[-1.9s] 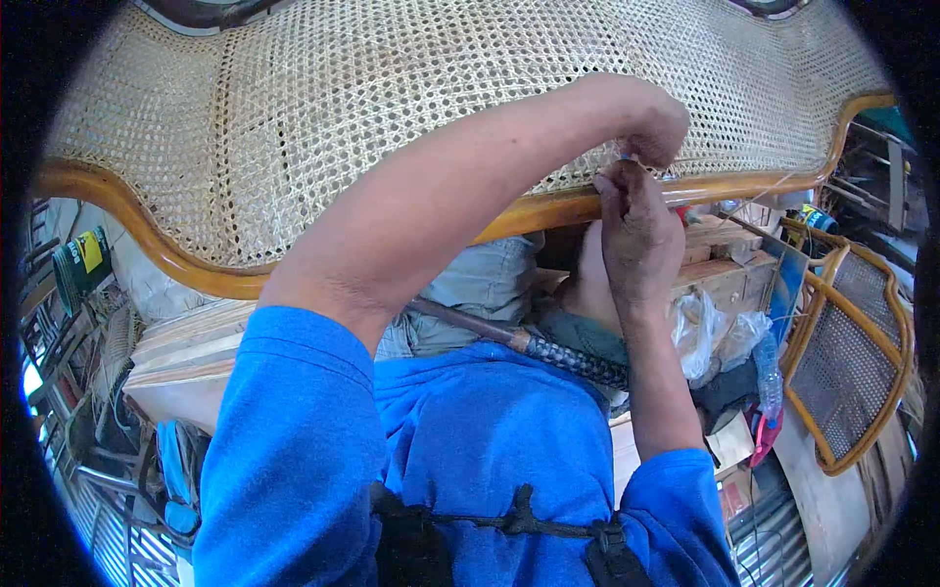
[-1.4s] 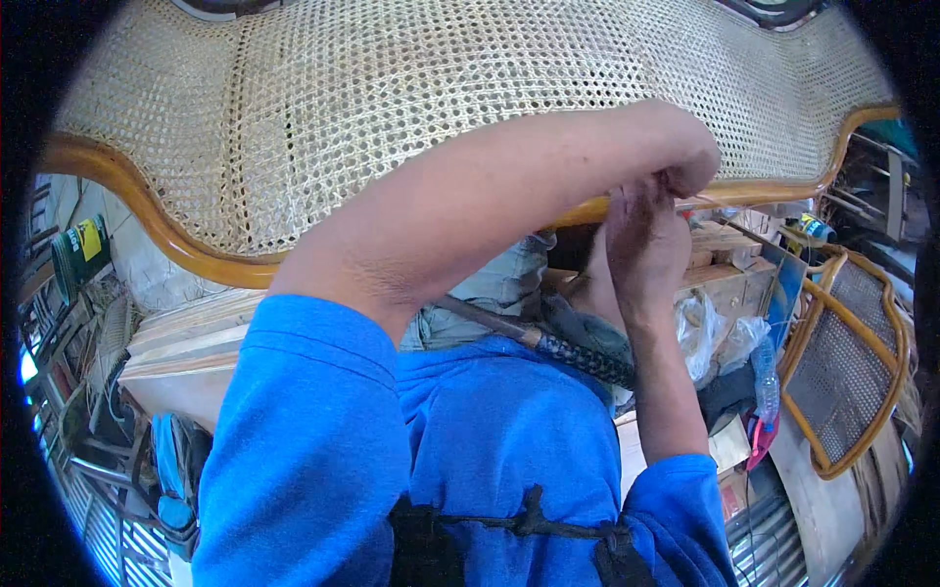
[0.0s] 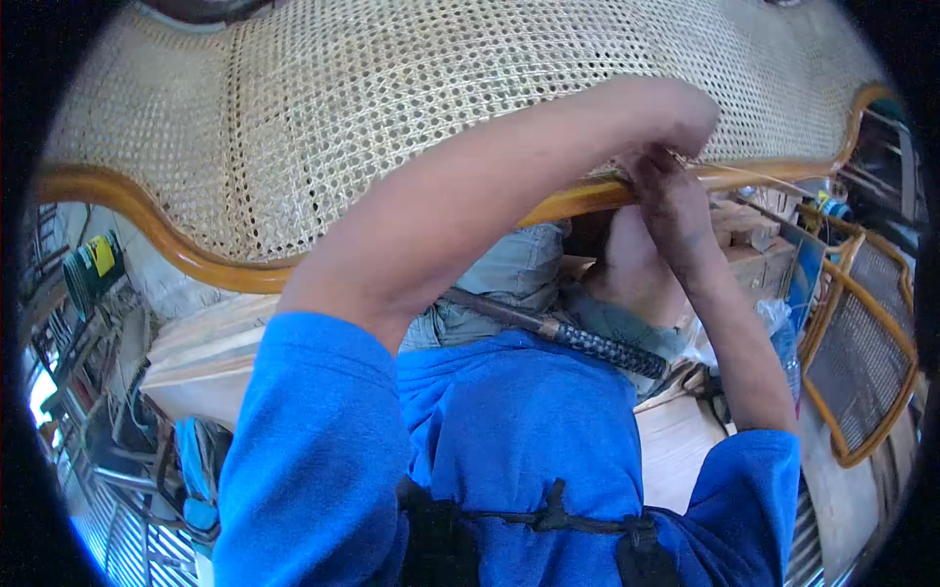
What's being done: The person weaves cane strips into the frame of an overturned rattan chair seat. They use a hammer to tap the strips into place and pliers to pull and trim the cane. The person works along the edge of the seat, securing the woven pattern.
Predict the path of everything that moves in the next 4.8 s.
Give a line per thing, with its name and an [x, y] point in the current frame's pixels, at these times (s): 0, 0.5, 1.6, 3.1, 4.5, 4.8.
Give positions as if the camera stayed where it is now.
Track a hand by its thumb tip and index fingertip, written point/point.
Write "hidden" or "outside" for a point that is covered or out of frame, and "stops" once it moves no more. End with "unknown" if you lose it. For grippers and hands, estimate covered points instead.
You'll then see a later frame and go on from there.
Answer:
hammer with black wrapped handle: [549, 327] [549, 327] [549, 327] [573, 349] [654, 270] [675, 263]
thin cane strip: [742, 173] [640, 171] [627, 201] [731, 200] [747, 169] [751, 168]
left hand: [685, 149]/[674, 142] [607, 178]/[607, 165] [584, 192]/[598, 182] [647, 150]/[637, 131] [665, 166]/[666, 158] [654, 157]/[667, 158]
right hand: [636, 179]/[627, 165] [664, 171]/[663, 141] [652, 232]/[652, 212] [584, 383]/[588, 344] [649, 292]/[655, 281] [664, 295]/[663, 287]

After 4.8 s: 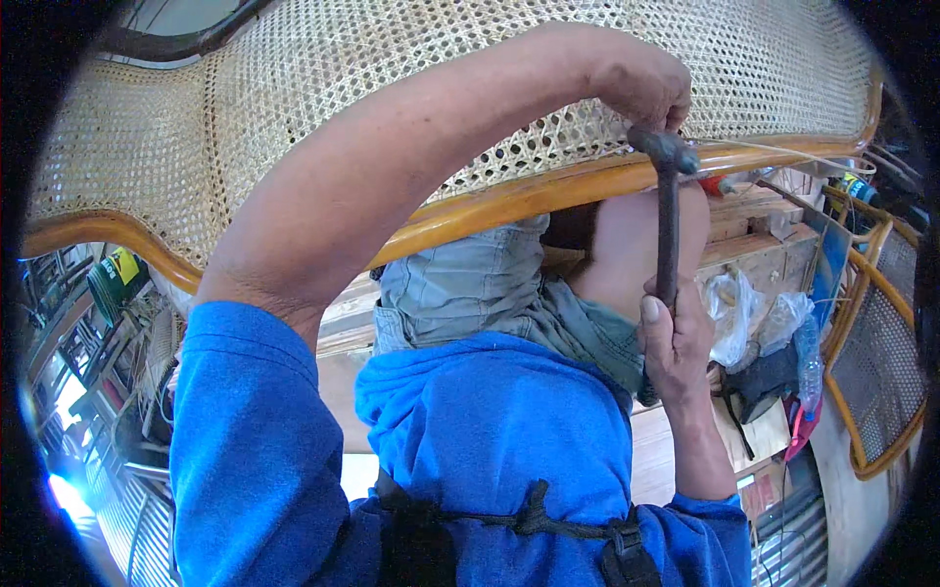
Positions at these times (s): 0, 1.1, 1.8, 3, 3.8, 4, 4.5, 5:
hammer with black wrapped handle: [667, 261] [564, 351] stops
thin cane strip: [756, 148] hidden [786, 195] [858, 173] [828, 190] [817, 196] [806, 190] [788, 181]
left hand: [640, 139]/[658, 140] [838, 167]/[826, 155] [821, 230]/[817, 226] [693, 143]/[686, 131] [723, 123]/[711, 117] [732, 115]/[716, 106] [631, 335]/[616, 320] [615, 327]/[610, 316]
right hand: [648, 300]/[652, 289] [713, 333]/[713, 325] [859, 241]/[853, 221] [897, 187]/[896, 185] [884, 254]/[878, 245] [761, 359]/[755, 355] [703, 321]/[710, 320] [705, 318]/[710, 314]

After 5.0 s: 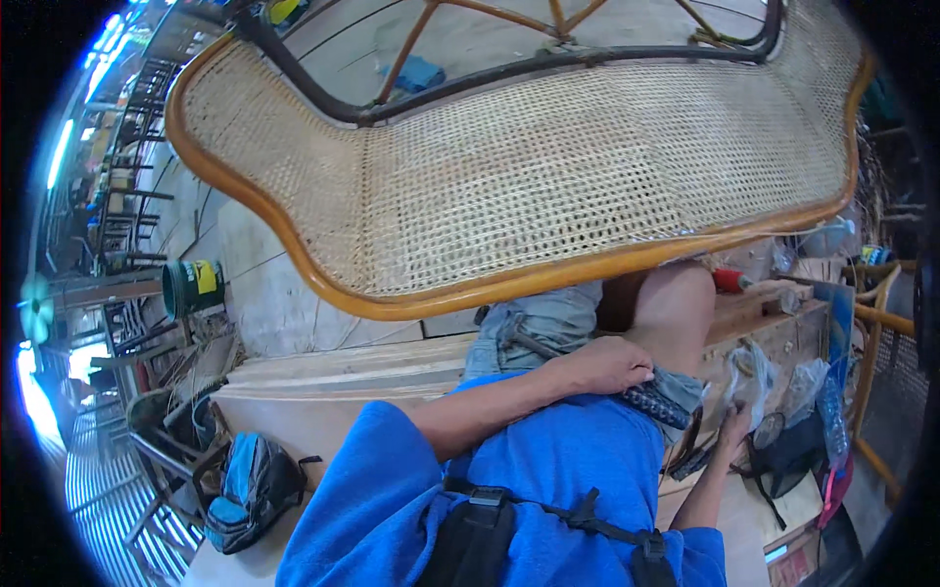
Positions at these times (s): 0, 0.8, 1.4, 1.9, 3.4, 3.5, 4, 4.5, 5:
thin cane strip: [742, 235] [742, 235] [750, 237] [776, 225] [731, 186] [729, 186] [686, 213] [698, 229] [702, 237]
left hand: [648, 377]/[644, 374] [648, 375]/[642, 376] [683, 237]/[686, 233] [733, 235]/[731, 238] [704, 209]/[705, 204] [706, 204]/[701, 204] [709, 202]/[706, 204] [732, 229]/[724, 225] [735, 254]/[729, 246]
right hand: [733, 405]/[738, 401] [739, 421]/[743, 414] [734, 428]/[741, 423] [741, 414]/[742, 414] [661, 247]/[660, 239] [659, 247]/[658, 239] [652, 249]/[651, 241] [648, 247]/[649, 240] [643, 247]/[649, 252]

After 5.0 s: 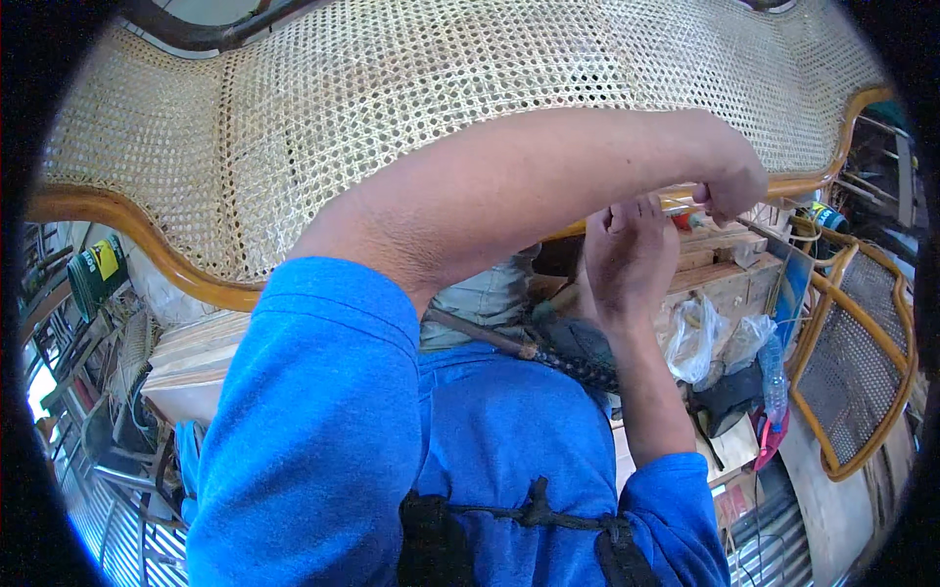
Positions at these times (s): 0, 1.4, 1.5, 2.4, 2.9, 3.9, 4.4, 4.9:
hammer with black wrapped handle: [529, 352] [529, 352] [529, 352] [645, 306] [639, 297] [535, 357] stops
thin cane strip: [683, 198] [755, 233] [760, 229] [755, 194] [755, 193] hidden hidden hidden
left hand: [713, 218]/[706, 205] [713, 224]/[710, 217] [719, 214]/[715, 208] [710, 197]/[704, 196] [709, 191]/[699, 191] [728, 202]/[717, 188] [769, 221]/[761, 205] [786, 200]/[782, 189]
right hand: [604, 200]/[611, 206] [617, 212]/[614, 192] [618, 223]/[621, 196] [634, 332]/[638, 323] [620, 330]/[634, 311] [637, 350]/[643, 337] [609, 370]/[623, 363] [626, 374]/[632, 361]

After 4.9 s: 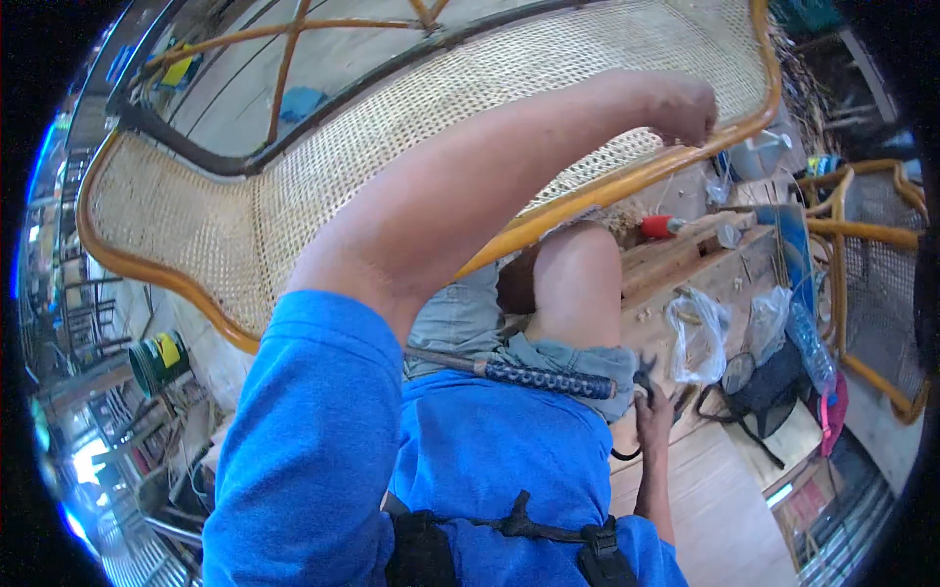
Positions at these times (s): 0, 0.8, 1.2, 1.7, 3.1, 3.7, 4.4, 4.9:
black-handled cutting pliers: [643, 393] [613, 255] [617, 273] [654, 359] [696, 307] [727, 318] [701, 329] [675, 358]
thin cane strip: hidden hidden [690, 149] [610, 223] [688, 239] [651, 246] [688, 236] [640, 245]
left hand: [696, 149]/[694, 142] [709, 131]/[706, 133] [720, 130]/[713, 128] [608, 232]/[614, 235] [656, 217]/[654, 214] [687, 282]/[682, 281] [665, 222]/[662, 217] [671, 289]/[668, 285]
right hand: [640, 393]/[644, 379] [605, 276]/[628, 275] [606, 294]/[621, 299] [639, 353]/[635, 349] [672, 305]/[678, 299] [699, 293]/[696, 292] [682, 325]/[688, 311] [663, 344]/[663, 349]

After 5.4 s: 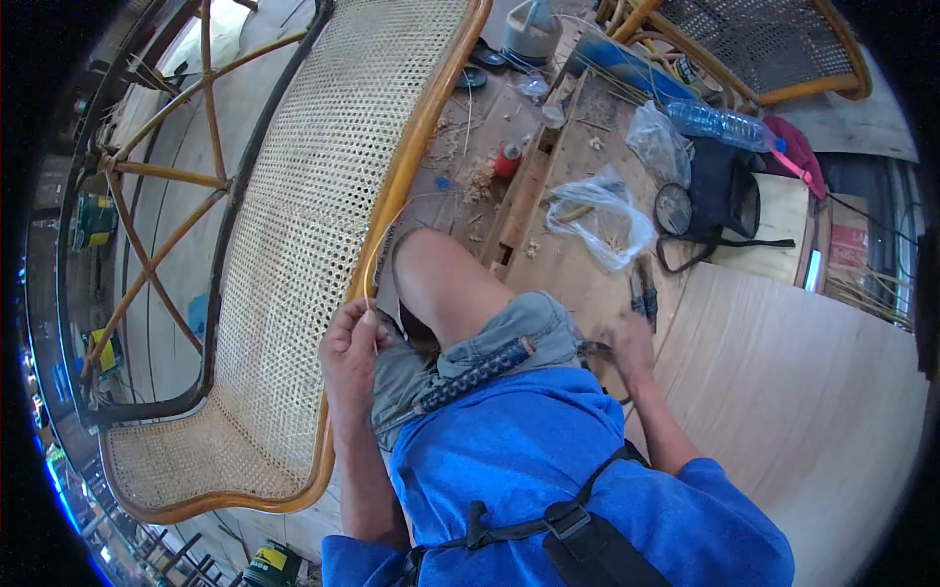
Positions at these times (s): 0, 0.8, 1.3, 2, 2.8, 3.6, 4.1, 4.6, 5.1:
thin cane strip: [367, 276] [355, 339] [437, 281] [393, 295] [398, 373] [404, 322] [434, 338] [440, 306] [370, 329]
knife with dark wrapped handle: [649, 293] [653, 277] [654, 293] [654, 293] [654, 293] [654, 293] [648, 272] [665, 261] [457, 389]
left hand: [371, 314]/[375, 302] [366, 333]/[365, 317] [422, 358]/[423, 348] [422, 395]/[421, 386] [391, 379]/[390, 377] [407, 344]/[416, 335] [422, 359]/[425, 351] [441, 337]/[449, 334] [393, 347]/[407, 341]
right hand: [611, 327]/[622, 316] [650, 296]/[663, 280] [629, 305]/[631, 299] [512, 231]/[507, 226] [445, 253]/[448, 255] [599, 304]/[604, 301] [642, 290]/[654, 268] [662, 269]/[670, 254] [473, 386]/[471, 356]

